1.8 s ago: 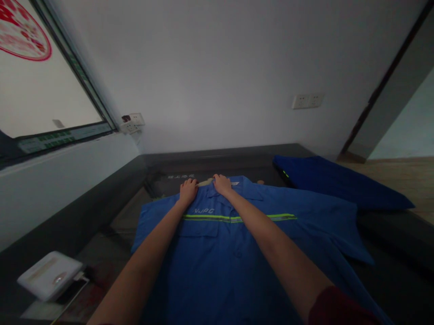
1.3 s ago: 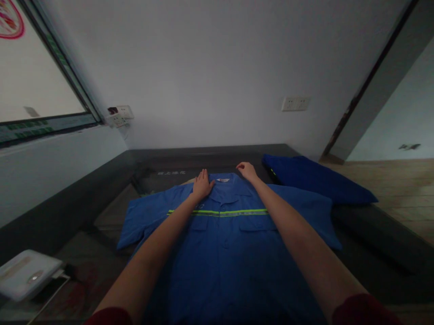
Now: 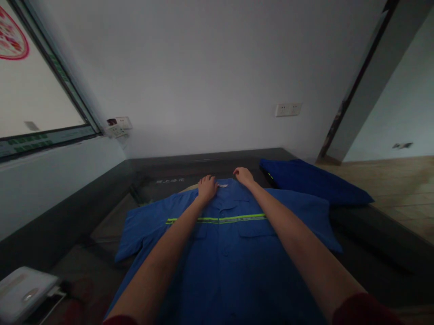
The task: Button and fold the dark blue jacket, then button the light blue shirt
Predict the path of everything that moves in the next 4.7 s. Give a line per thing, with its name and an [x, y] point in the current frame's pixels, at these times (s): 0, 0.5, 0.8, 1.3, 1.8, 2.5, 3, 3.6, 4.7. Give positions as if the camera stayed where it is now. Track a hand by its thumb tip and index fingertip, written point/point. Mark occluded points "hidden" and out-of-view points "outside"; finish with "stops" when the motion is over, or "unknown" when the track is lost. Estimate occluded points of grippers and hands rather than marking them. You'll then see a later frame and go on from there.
left hand: [217, 183]/[217, 178] [228, 184]/[232, 183] [231, 184]/[232, 181] [232, 181]/[231, 181] [232, 177]/[230, 179] [214, 192]/[210, 186] [216, 193]/[208, 185] [211, 190]/[206, 184] [142, 208]/[140, 208]
right hand: [238, 174]/[233, 175] [242, 186]/[237, 183] [243, 185]/[238, 182] [242, 184]/[237, 181] [231, 190]/[233, 182] [226, 187]/[231, 178] [224, 190]/[232, 182] [224, 188]/[230, 180] [205, 183]/[206, 180]

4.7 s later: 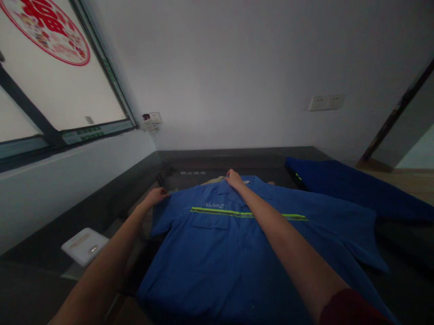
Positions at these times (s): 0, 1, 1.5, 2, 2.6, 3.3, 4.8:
light blue work shirt with reflective stripe: [241, 244] [249, 249] [248, 252] [244, 250] [248, 251] stops
left hand: [170, 195]/[168, 194] [164, 198]/[158, 203] [165, 190]/[161, 191] [195, 182]/[193, 184] [186, 206]/[184, 205] [177, 227]/[179, 221] [173, 232]/[178, 227]
right hand: [227, 178]/[227, 175] [200, 189]/[201, 182] [176, 223]/[188, 192] unknown

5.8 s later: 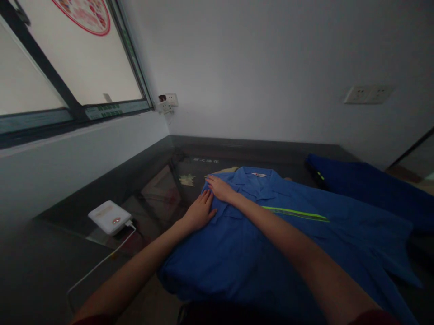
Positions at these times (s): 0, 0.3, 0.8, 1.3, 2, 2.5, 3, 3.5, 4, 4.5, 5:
light blue work shirt with reflective stripe: [261, 244] [259, 242] [261, 244] [258, 242] [257, 242] [260, 239] [259, 237] [252, 237] [251, 236] [246, 226] [242, 213]
left hand: [217, 209]/[215, 194] [217, 211]/[214, 195] [208, 214]/[206, 198] [190, 213]/[193, 211] [199, 201]/[205, 198] [231, 192]/[232, 183] [230, 186]/[229, 176] [226, 173]/[225, 172] [228, 173]/[226, 173] [226, 166]/[225, 166] [225, 160]/[224, 160]
right hand: [210, 187]/[206, 181] [208, 188]/[206, 181] [209, 184]/[209, 178] [203, 186]/[203, 183] [212, 180]/[213, 172] [233, 199]/[233, 188] [242, 193]/[238, 187] [301, 181]/[297, 178] [291, 183]/[291, 182] [284, 173]/[284, 174] [280, 167]/[281, 166]

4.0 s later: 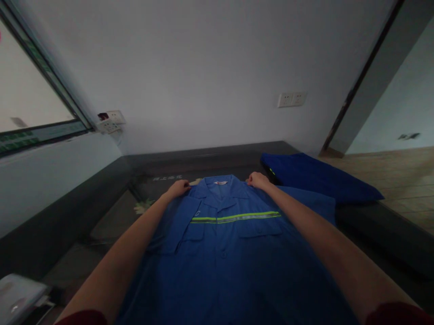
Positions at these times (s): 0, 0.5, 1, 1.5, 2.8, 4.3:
light blue work shirt with reflective stripe: [221, 250] [216, 240] [211, 227] [213, 226] [212, 228] [215, 229]
left hand: [190, 188]/[189, 188] [187, 180]/[186, 180] [186, 174]/[185, 174] [174, 174]/[176, 171] [189, 179]/[190, 171] [295, 179]/[292, 177]
right hand: [249, 184]/[249, 184] [243, 176]/[243, 177] [239, 170]/[239, 170] [237, 168]/[237, 166] [257, 193]/[252, 190] [292, 215]/[296, 211]

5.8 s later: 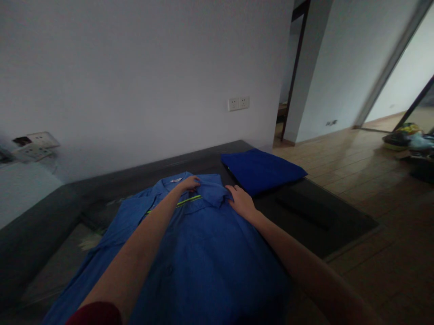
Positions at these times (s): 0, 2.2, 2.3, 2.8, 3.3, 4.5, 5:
left hand: [199, 186]/[201, 182] [270, 239]/[271, 234] [269, 239]/[276, 233] [253, 260]/[267, 247] [234, 218]/[239, 223] [221, 173]/[219, 175] [220, 172]/[218, 174]
right hand: [229, 199]/[226, 187] [300, 309]/[288, 306] [296, 310]/[286, 303] [289, 306]/[282, 299] [246, 209]/[244, 211] [230, 192]/[227, 194] [228, 201]/[225, 202]

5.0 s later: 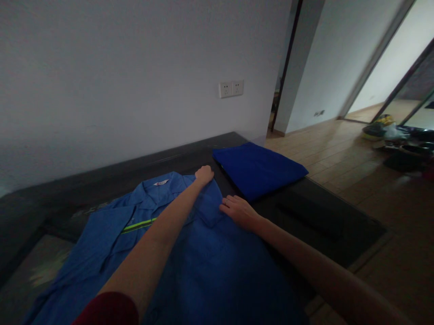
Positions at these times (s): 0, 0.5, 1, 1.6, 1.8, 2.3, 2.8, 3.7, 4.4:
left hand: [212, 172]/[210, 173] [211, 174]/[209, 175] [211, 171]/[210, 169] [213, 171]/[215, 170] [213, 171]/[215, 169] [218, 194]/[217, 184] [218, 191]/[218, 183] [202, 177]/[202, 179] [215, 176]/[211, 177]
right hand: [225, 210]/[221, 211] [233, 206]/[231, 207] [231, 205]/[229, 204] [236, 215]/[230, 213] [243, 214]/[232, 207] [225, 202]/[224, 201] [234, 200]/[228, 199] [231, 199]/[225, 192] [235, 203]/[231, 199]

